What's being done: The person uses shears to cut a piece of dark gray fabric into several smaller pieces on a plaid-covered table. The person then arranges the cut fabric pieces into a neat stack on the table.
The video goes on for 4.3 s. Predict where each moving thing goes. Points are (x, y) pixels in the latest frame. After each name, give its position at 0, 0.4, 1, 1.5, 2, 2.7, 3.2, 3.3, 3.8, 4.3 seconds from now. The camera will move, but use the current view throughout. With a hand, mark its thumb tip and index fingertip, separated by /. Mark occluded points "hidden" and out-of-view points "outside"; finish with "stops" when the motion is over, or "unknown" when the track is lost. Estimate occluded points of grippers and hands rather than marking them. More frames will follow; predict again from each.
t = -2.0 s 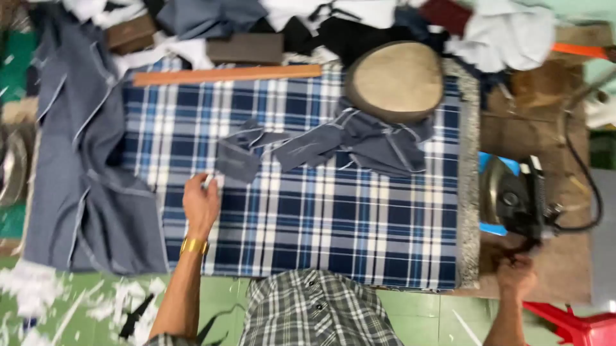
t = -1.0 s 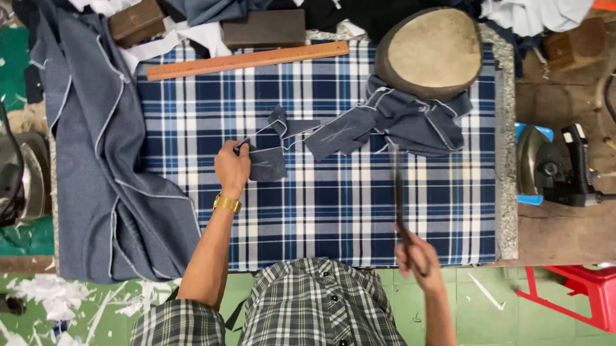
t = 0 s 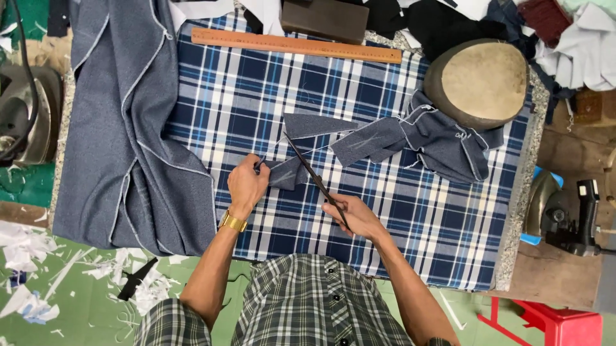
large black tailor's shears: (319, 183) (322, 193) (328, 200) (353, 201) (343, 211) (366, 221) (416, 242) (419, 241) (379, 234) (363, 208)
chalk-marked rectangular gray fabric piece: (287, 174) (283, 175) (283, 177) (277, 171) (273, 171) (282, 134) (307, 92) stops
chalk-marked rectangular gray fabric piece: (366, 141) (366, 141) (366, 141) (366, 141) (366, 141) (366, 141) (369, 138) (360, 146) (285, 192) (280, 196)
left hand: (264, 165)/(262, 167) (262, 165)/(261, 169) (260, 169)/(258, 169) (304, 179)/(295, 170) (301, 183)/(301, 181) (283, 133)/(285, 134) (372, 175)/(366, 151) (361, 189)/(357, 165) (285, 214)/(277, 203) (306, 204)/(301, 193)
right hand: (325, 207)/(324, 198) (331, 213)/(330, 206) (335, 223)/(337, 208) (357, 228)/(357, 219) (355, 235)/(349, 227) (373, 250)/(371, 236) (419, 277)/(409, 254) (419, 277)/(411, 255) (387, 264)/(379, 249) (369, 237)/(369, 224)

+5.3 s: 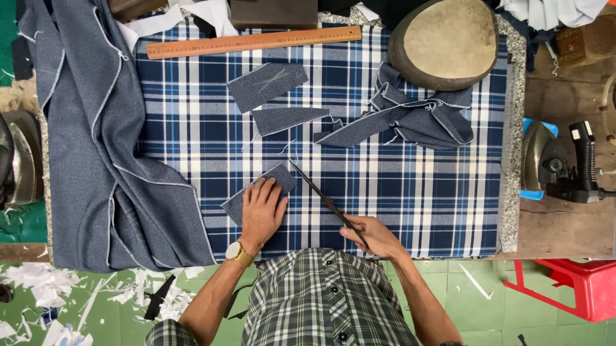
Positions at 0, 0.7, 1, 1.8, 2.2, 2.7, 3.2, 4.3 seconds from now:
large black tailor's shears: (329, 204) (396, 205) (414, 213) (415, 214) (407, 219) (388, 216) (345, 211) (311, 199)
chalk-marked rectangular gray fabric piece: (259, 193) (264, 192) (264, 192) (267, 189) (268, 154) (248, 79) stops
tapered gray fabric piece: (285, 119) (285, 119) (285, 119) (285, 119) (285, 119) (299, 116) (255, 161) (255, 166)
left hand: (287, 198)/(281, 185) (383, 248)/(392, 227) (258, 141)/(244, 131) (262, 172)/(255, 174) (267, 151)/(261, 157) (307, 122)/(295, 111) (248, 167)/(243, 166) (251, 173)/(245, 174)
right hand: (343, 232)/(344, 219) (408, 240)/(396, 221) (424, 250)/(414, 225) (421, 250)/(413, 228) (411, 255)/(406, 232) (394, 254)/(389, 231) (359, 242)/(353, 228) (322, 223)/(325, 213)

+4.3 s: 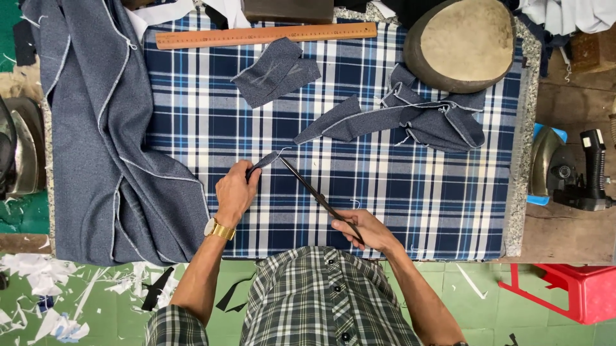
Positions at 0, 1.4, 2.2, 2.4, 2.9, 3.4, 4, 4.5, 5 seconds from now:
large black tailor's shears: (321, 199) (387, 215) (344, 189) (342, 183) (319, 198) (326, 198) (380, 225) (418, 221) (427, 227)
chalk-marked rectangular gray fabric piece: (294, 77) (294, 77) (294, 77) (294, 77) (294, 77) (294, 77) (303, 50) (297, 49) (297, 49)
chalk-marked rectangular gray fabric piece: (267, 72) (267, 72) (267, 72) (267, 72) (267, 72) (267, 72) (255, 48) (228, 46) (228, 46)
tapered gray fabric piece: (263, 162) (275, 76) (275, 76) (275, 76) (275, 76) (275, 76) (281, 48) hidden hidden
tapered gray fabric piece: (329, 119) (322, 119) (252, 163) (252, 162) (253, 162) (253, 157) (262, 55) (257, 59) (257, 59)
long gray fabric strip: (372, 121) (372, 121) (372, 121) (372, 121) (372, 121) (372, 121) (372, 121) (386, 128) (309, 160)
left hand: (260, 171)/(254, 171) (320, 157)/(312, 132) (276, 190)/(265, 171) (274, 190)/(264, 171) (274, 188)/(265, 169) (276, 186)/(265, 165) (288, 91)/(279, 62) (369, 140)/(366, 137) (279, 171)/(279, 176)
right hand: (332, 224)/(334, 213) (395, 251)/(386, 230) (353, 218)/(354, 207) (349, 215)/(352, 203) (322, 233)/(333, 213) (324, 231)/(335, 214) (384, 258)/(384, 239) (421, 257)/(412, 235) (435, 265)/(420, 241)

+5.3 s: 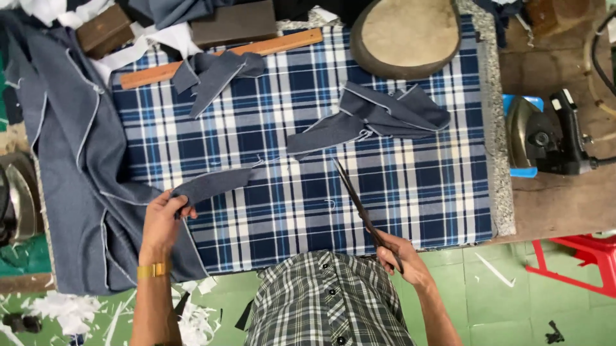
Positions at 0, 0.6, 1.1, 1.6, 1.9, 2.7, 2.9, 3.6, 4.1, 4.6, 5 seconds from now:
large black tailor's shears: (364, 213) (310, 200) (292, 210) (294, 210) (364, 221) (414, 224) (409, 212) (368, 214) (333, 218) (304, 215) (304, 214)
long gray fabric strip: (327, 134) (327, 134) (327, 134) (327, 134) (327, 134) (330, 132) (335, 132) (227, 176) (221, 178) (214, 180) (215, 180)
left hand: (186, 197)/(184, 203) (239, 196)/(232, 185) (239, 196)/(232, 184) (242, 194)/(234, 183) (280, 176)/(264, 159) (311, 145)/(303, 134) (311, 146)/(306, 144) (218, 187)/(210, 176) (277, 173)/(276, 172) (249, 171)/(254, 174) (257, 175)/(259, 179)
right hand: (377, 250)/(368, 227) (312, 223)/(318, 214) (302, 235)/(306, 226) (298, 237)/(309, 223) (379, 249)/(373, 237) (422, 258)/(412, 241) (416, 248)/(409, 228) (380, 248)/(377, 232) (348, 251)/(346, 234) (323, 241)/(316, 232) (318, 243)/(317, 229)

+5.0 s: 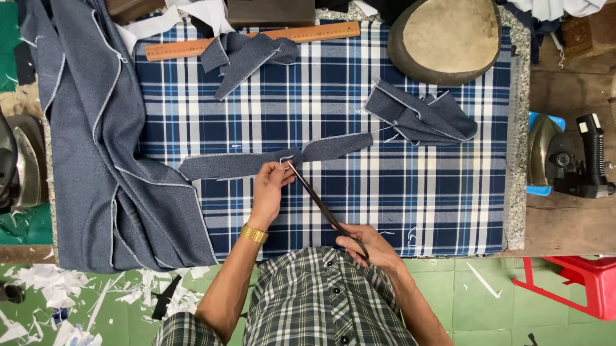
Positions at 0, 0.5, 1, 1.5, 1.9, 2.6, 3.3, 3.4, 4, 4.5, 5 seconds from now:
large black tailor's shears: (325, 210) (428, 223) (430, 231) (398, 214) (383, 199) (364, 204) (386, 204) (386, 202) (398, 206) (432, 228) (454, 235)
long gray fabric strip: hidden hidden hidden hidden hidden hidden hidden hidden (248, 167) (254, 57) (268, 70)
long gray fabric strip: (237, 165) (243, 163) (243, 163) (243, 163) (243, 163) (243, 163) (243, 163) (243, 163) (253, 166) (257, 56) (256, 61)
short rounded gray fabric strip: (337, 147) (337, 147) (349, 144) (318, 170) (300, 165) (299, 167) (296, 169) (296, 173) (268, 161) hidden hidden
wide gray fabric panel with stitched edges: (426, 116) (426, 116) (426, 116) (426, 116) (426, 116) (426, 116) (426, 116) (426, 116) (426, 116) (426, 116) (424, 129)
left hand: (282, 165)/(283, 169) (375, 234)/(383, 238) (339, 151)/(333, 150) (305, 170)/(303, 173) (314, 178)/(313, 170) (314, 182)/(310, 173) (313, 167)/(323, 164) (305, 174)/(313, 167) (265, 168)/(263, 161) (278, 68)/(265, 37) (396, 168)/(389, 147)
right hand: (339, 240)/(336, 226) (437, 257)/(423, 239) (442, 263)/(421, 242) (413, 247)/(400, 232) (390, 224)/(386, 216) (372, 230)/(370, 222) (391, 232)/(383, 217) (393, 234)/(386, 217) (405, 239)/(397, 219) (431, 262)/(423, 242) (455, 268)/(444, 248)

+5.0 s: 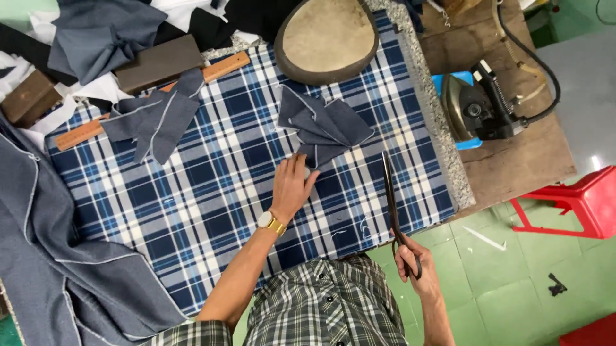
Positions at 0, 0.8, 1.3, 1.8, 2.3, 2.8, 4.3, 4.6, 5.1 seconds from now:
large black tailor's shears: (394, 215) (437, 187) (395, 197) (321, 185) (327, 166) (304, 200) (268, 204) (256, 204) (260, 198)
wide gray fabric panel with stitched edges: (325, 129) (343, 95) (249, 181) (237, 187) (243, 185) (235, 186) (247, 186) stops
left hand: (318, 171)/(305, 154) (321, 81)/(315, 85) (193, 195)/(192, 192) (261, 163)/(255, 153) (269, 136)/(270, 139) (243, 150)/(249, 155) (208, 166)/(209, 165) stops
right hand: (401, 247)/(392, 230) (445, 214)/(431, 197) (405, 229)/(395, 211) (333, 210)/(329, 202) (340, 191)/(336, 181) (320, 221)/(312, 213) (284, 219)/(278, 220) (271, 216)/(269, 217) (276, 216)/(273, 211)

